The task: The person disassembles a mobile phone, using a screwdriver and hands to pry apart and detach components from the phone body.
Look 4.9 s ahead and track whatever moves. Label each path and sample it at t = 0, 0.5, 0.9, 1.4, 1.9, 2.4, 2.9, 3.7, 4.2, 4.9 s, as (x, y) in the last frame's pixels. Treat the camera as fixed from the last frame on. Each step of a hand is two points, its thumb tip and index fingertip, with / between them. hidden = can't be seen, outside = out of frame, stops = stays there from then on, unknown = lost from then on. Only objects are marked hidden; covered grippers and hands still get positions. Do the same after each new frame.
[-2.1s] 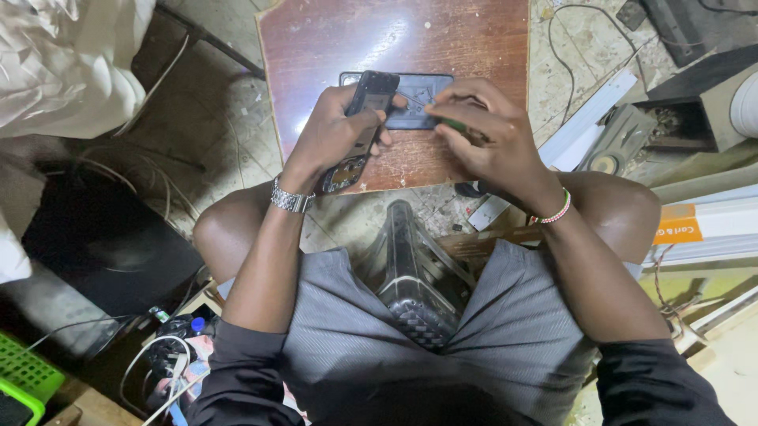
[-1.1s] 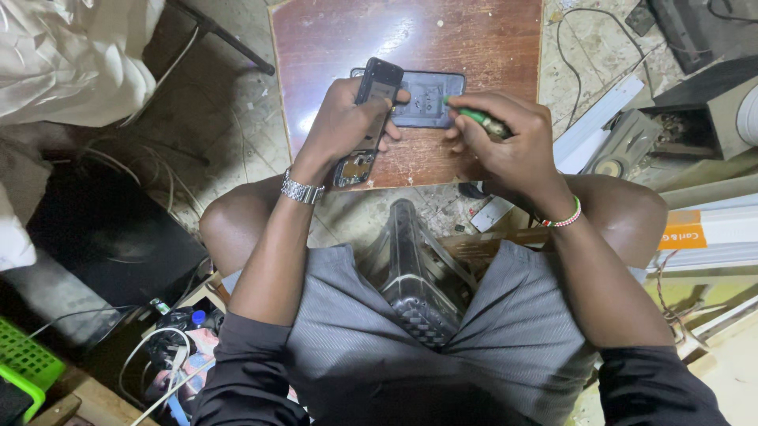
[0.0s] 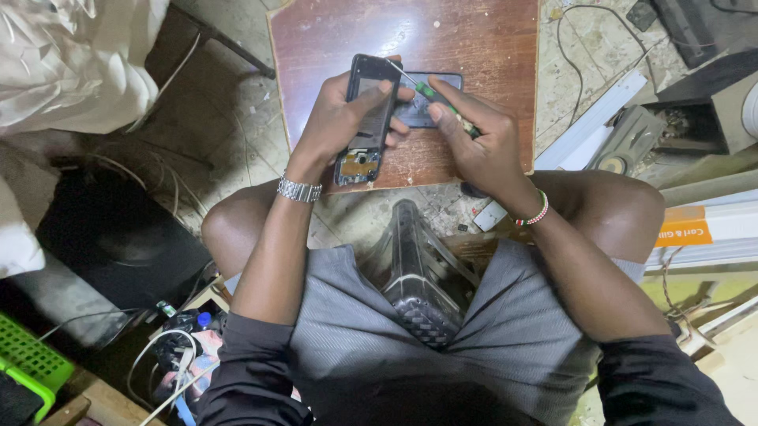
opened black phone body: (367, 120) (371, 119) (370, 120) (369, 148) (373, 143) (373, 139) (371, 135) (367, 133) (379, 140) (374, 136)
green-handled screwdriver: (436, 97) (441, 99) (440, 100) (442, 121) (450, 124) (448, 116) (447, 113) (470, 105) (424, 79) (429, 70)
left hand: (387, 85)/(397, 72) (388, 83)/(404, 62) (390, 85)/(403, 62) (396, 134)/(408, 97) (392, 126)/(410, 95) (396, 122)/(413, 87) (399, 120)/(411, 87) (392, 108)/(402, 97) (403, 122)/(416, 115) (395, 119)/(403, 126)
right hand: (435, 109)/(437, 75) (435, 111)/(438, 82) (435, 110)/(438, 81) (456, 122)/(432, 118) (455, 131)/(436, 117) (449, 120)/(436, 108) (449, 115)/(435, 100) (462, 117)/(466, 82) (416, 101)/(421, 96) (433, 99)/(439, 91)

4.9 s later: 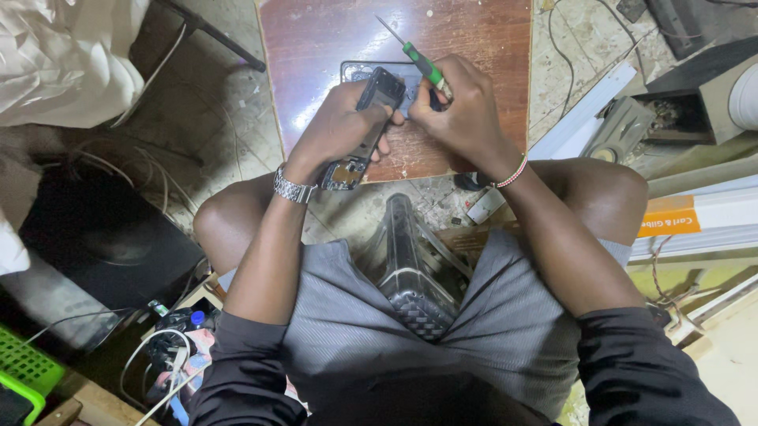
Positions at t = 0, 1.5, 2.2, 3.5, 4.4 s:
opened black phone body: (364, 128) (360, 121) (352, 127) (351, 119) (352, 115)
green-handled screwdriver: (418, 59) (413, 105) (421, 112) (421, 101) (426, 102)
left hand: (384, 110)/(393, 117) (382, 72)/(396, 59) (384, 82)/(386, 52) (386, 71)/(384, 36) (388, 70)/(386, 36)
right hand: (423, 88)/(429, 81) (415, 117)/(409, 86) (421, 120)/(413, 100) (431, 108)/(415, 92) (424, 112)/(416, 89)

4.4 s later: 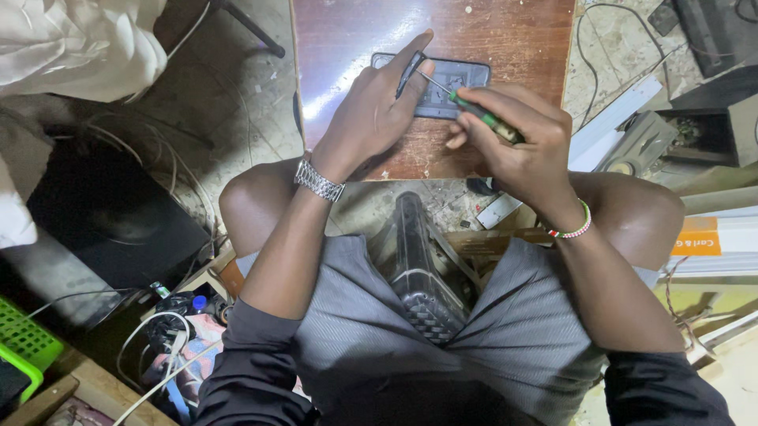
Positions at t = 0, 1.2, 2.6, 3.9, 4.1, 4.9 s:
opened black phone body: (384, 111) (406, 132) (389, 142) (386, 131) (386, 130) (400, 132)
green-handled screwdriver: (467, 105) (505, 109) (468, 125) (469, 124) (466, 123) (458, 83)
left hand: (429, 68)/(426, 32) (433, 103)/(442, 88) (425, 107)/(431, 76) (426, 95)/(431, 73) (428, 95)/(432, 74) (432, 106)/(428, 65)
right hand: (463, 115)/(458, 91) (499, 114)/(502, 98) (472, 139)/(460, 126) (460, 143)/(459, 129) (464, 121)/(452, 110) (435, 111)/(438, 102)

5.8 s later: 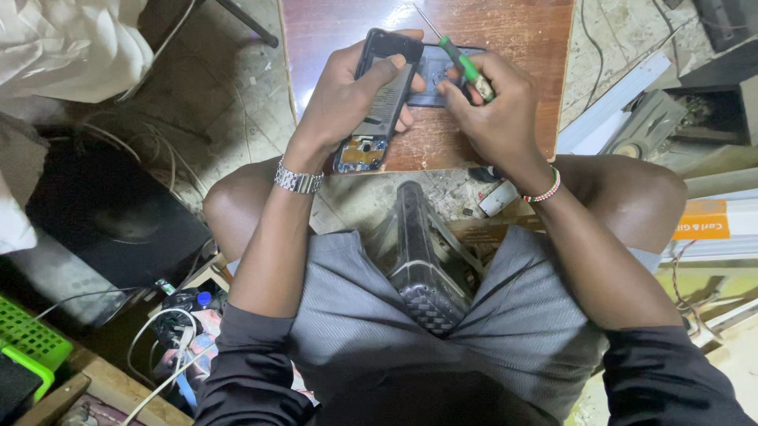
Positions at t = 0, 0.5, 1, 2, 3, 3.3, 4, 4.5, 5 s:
opened black phone body: (378, 102) (380, 105) (373, 110) (369, 116) (368, 110) (367, 104) (390, 114) (352, 94) (369, 101)
green-handled screwdriver: (458, 57) (446, 86) (444, 90) (449, 92) (452, 93) (463, 93) (430, 56) (453, 50) (455, 73)
left hand: (398, 58)/(416, 36) (405, 58)/(422, 36) (404, 63)/(416, 39) (404, 72)/(407, 53) (406, 69)/(409, 51) (404, 62)/(404, 40) (413, 86)/(417, 50) (376, 48)/(388, 28) (390, 65)/(411, 32)
right hand: (446, 84)/(458, 81) (450, 101)/(449, 65) (447, 106)/(440, 71) (441, 131)/(444, 83) (448, 108)/(439, 85) (460, 105)/(458, 79) (424, 71)/(433, 68) (442, 81)/(461, 75) (459, 84)/(461, 63)

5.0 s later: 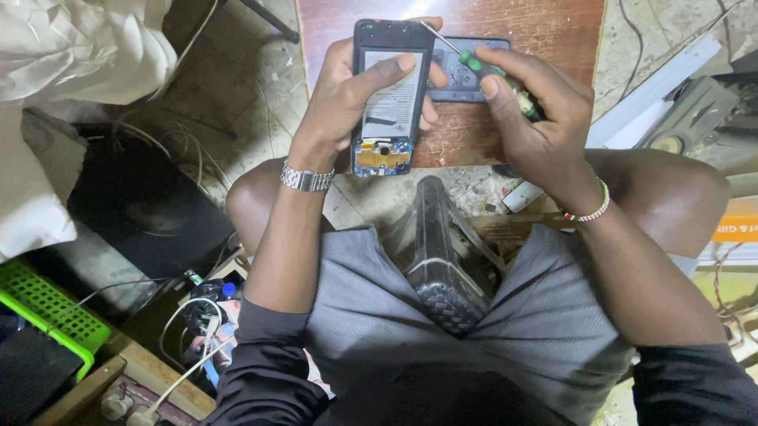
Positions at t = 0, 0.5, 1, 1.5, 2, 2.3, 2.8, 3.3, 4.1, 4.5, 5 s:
opened black phone body: (388, 97) (391, 97) (390, 101) (389, 107) (387, 103) (386, 101) (385, 102) (385, 98) (393, 92) (401, 112) (415, 132)
green-handled screwdriver: (480, 66) (460, 86) (458, 94) (467, 93) (463, 85) (468, 91) (470, 92) (468, 91) (486, 79) (504, 105) (516, 77)
left hand: (410, 59)/(433, 24) (418, 53)/(431, 17) (419, 56)/(428, 66) (421, 64)/(420, 81) (414, 69)/(415, 79) (415, 71)/(414, 75) (418, 60)/(420, 54) (418, 58)/(410, 60) (418, 62)/(423, 57) (430, 93)/(444, 75) (447, 110)/(468, 96)
right hand: (484, 78)/(486, 56) (464, 98)/(463, 68) (459, 107)/(452, 75) (480, 115)/(458, 86) (465, 108)/(457, 94) (467, 107)/(460, 86) (458, 98)/(454, 73) (458, 93)/(445, 67) (481, 87)/(481, 66) (497, 115)/(497, 95) (499, 88)/(508, 67)

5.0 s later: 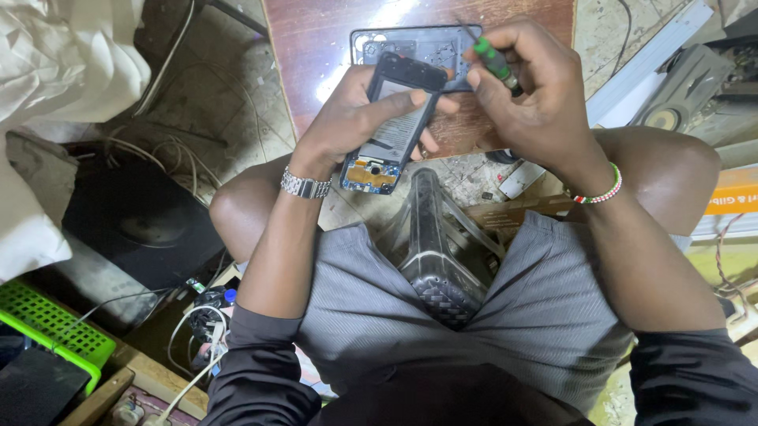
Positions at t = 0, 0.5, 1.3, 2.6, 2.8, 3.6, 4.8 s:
opened black phone body: (392, 123) (396, 134) (403, 143) (401, 143) (404, 140) (403, 153) (401, 166)
green-handled screwdriver: (490, 57) (476, 81) (494, 121) (486, 77) (488, 89) (477, 85) (484, 102)
left hand: (422, 97)/(443, 80) (441, 112)/(443, 133) (433, 160)/(449, 137) (447, 129)/(456, 143) (445, 137)/(453, 144) (446, 125)/(457, 133) (333, 78)/(464, 124)
right hand: (474, 69)/(481, 47) (451, 98)/(463, 81) (450, 138)/(453, 124) (452, 117)/(457, 112) (449, 118)/(453, 110) (448, 109)/(455, 91) (451, 110)/(458, 96)

